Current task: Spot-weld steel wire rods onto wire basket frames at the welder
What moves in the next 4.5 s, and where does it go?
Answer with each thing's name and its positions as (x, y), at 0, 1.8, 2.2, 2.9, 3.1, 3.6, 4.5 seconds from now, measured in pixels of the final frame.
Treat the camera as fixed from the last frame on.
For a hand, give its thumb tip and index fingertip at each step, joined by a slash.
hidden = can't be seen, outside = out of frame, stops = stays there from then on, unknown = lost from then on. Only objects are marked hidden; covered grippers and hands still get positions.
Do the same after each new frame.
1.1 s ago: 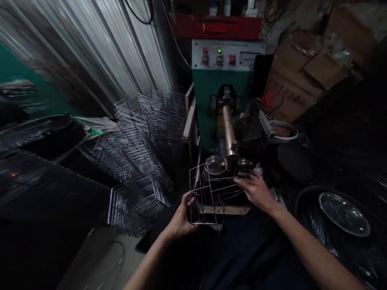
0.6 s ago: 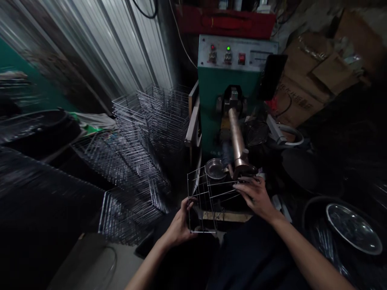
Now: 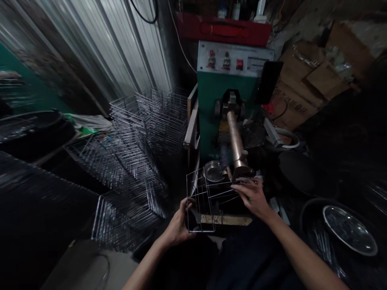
wire basket frame: (206, 200) (204, 197) (212, 207) (200, 202) (201, 195) (196, 177) (197, 162)
left hand: (196, 229)/(192, 200) (201, 223)/(191, 198) (212, 248)/(197, 206) (195, 258)/(180, 203) (193, 247)/(179, 195) (192, 226)/(180, 174) (186, 189)/(180, 154)
right hand: (237, 190)/(231, 187) (334, 220)/(342, 225) (329, 210)/(330, 211) (247, 203)/(236, 199) (246, 199)/(235, 196) (242, 193)/(231, 189) (247, 188)/(236, 185)

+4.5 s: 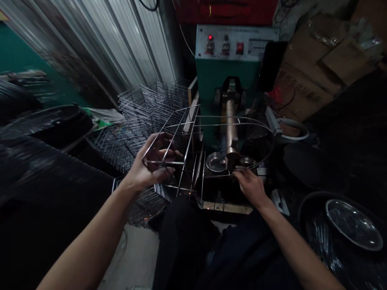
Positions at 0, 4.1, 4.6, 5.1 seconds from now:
wire basket frame: hidden (218, 205) (215, 194) (208, 188)
left hand: (175, 171)/(170, 139) (216, 240)/(217, 200) (213, 231)/(208, 181) (204, 218)/(199, 183)

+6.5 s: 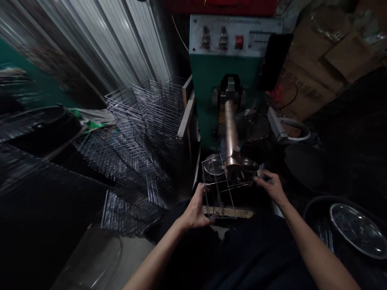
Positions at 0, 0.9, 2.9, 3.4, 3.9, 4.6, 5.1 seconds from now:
wire basket frame: (218, 188) (219, 184) (215, 180) (210, 189) (217, 198) (221, 200) (221, 196)
U-shaped steel wire rod: (239, 184) (240, 181) (247, 179) (245, 182) hidden hidden hidden
U-shaped steel wire rod: hidden hidden hidden hidden (277, 186) (243, 186) (242, 183)
left hand: (215, 216)/(210, 185) (215, 209)/(209, 178) (221, 203)/(211, 176) (211, 212)/(205, 185) (213, 229)/(209, 196) (214, 228)/(210, 195) (215, 224)/(208, 190)
right hand: (254, 177)/(263, 185) (253, 172)/(260, 177) outside outside (318, 178)/(323, 191) (259, 178)/(270, 186) (257, 175)/(268, 182)

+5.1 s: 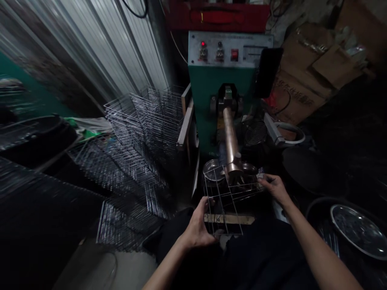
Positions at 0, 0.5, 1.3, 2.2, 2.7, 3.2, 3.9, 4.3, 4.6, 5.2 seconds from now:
wire basket frame: (223, 201) (223, 199) (210, 228) (216, 225) (223, 208) (223, 200) (226, 199) (224, 196) (223, 193) (222, 188)
left hand: (218, 232)/(210, 196) (219, 226)/(212, 194) (183, 259)/(191, 205) (208, 271)/(207, 225) (215, 244)/(212, 204) (216, 235)/(211, 195) (217, 231)/(213, 194) (217, 233)/(211, 194) (216, 229)/(209, 191) (216, 218)/(211, 183)
right hand: (258, 179)/(269, 186) (257, 177)/(268, 184) (270, 221)/(265, 214) (260, 215)/(255, 205) (249, 187)/(256, 193) (247, 178)/(254, 184) (254, 177)/(258, 178) (251, 183)/(256, 187) (245, 181)/(252, 183) (244, 175)/(252, 179)

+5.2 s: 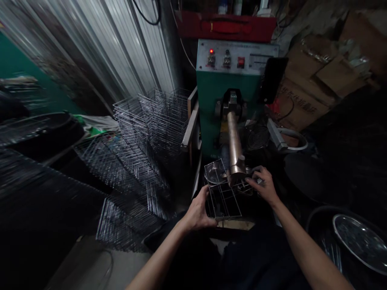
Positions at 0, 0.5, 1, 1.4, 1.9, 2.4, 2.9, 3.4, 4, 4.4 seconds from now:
wire basket frame: (224, 190) (228, 222) (233, 289) (238, 283) outside outside outside (245, 289) (246, 289) outside
left hand: (217, 220)/(213, 185) (222, 257)/(210, 213) (191, 236)/(192, 214) (221, 197)/(225, 196) (215, 197)/(217, 198) (217, 190)/(215, 192) (216, 191)/(215, 192) (216, 191)/(216, 192) (214, 192)/(217, 193) (212, 194)/(217, 191)
right hand: (247, 178)/(253, 182) (277, 196)/(278, 184) (251, 201)/(243, 193) (267, 208)/(258, 198) (251, 200)/(245, 196) (250, 193)/(249, 197) (248, 192)/(249, 198) (248, 192)/(249, 196) (248, 192)/(247, 192) (250, 194)/(249, 192)

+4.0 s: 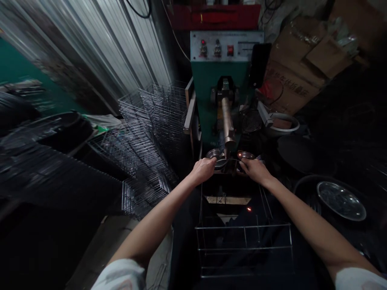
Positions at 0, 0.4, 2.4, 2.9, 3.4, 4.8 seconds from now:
wire basket frame: (239, 227) (241, 227) hidden (216, 189) (212, 182) (204, 173)
right hand: (241, 163)/(240, 165) (242, 165)/(242, 164) (303, 186)/(298, 184) unknown

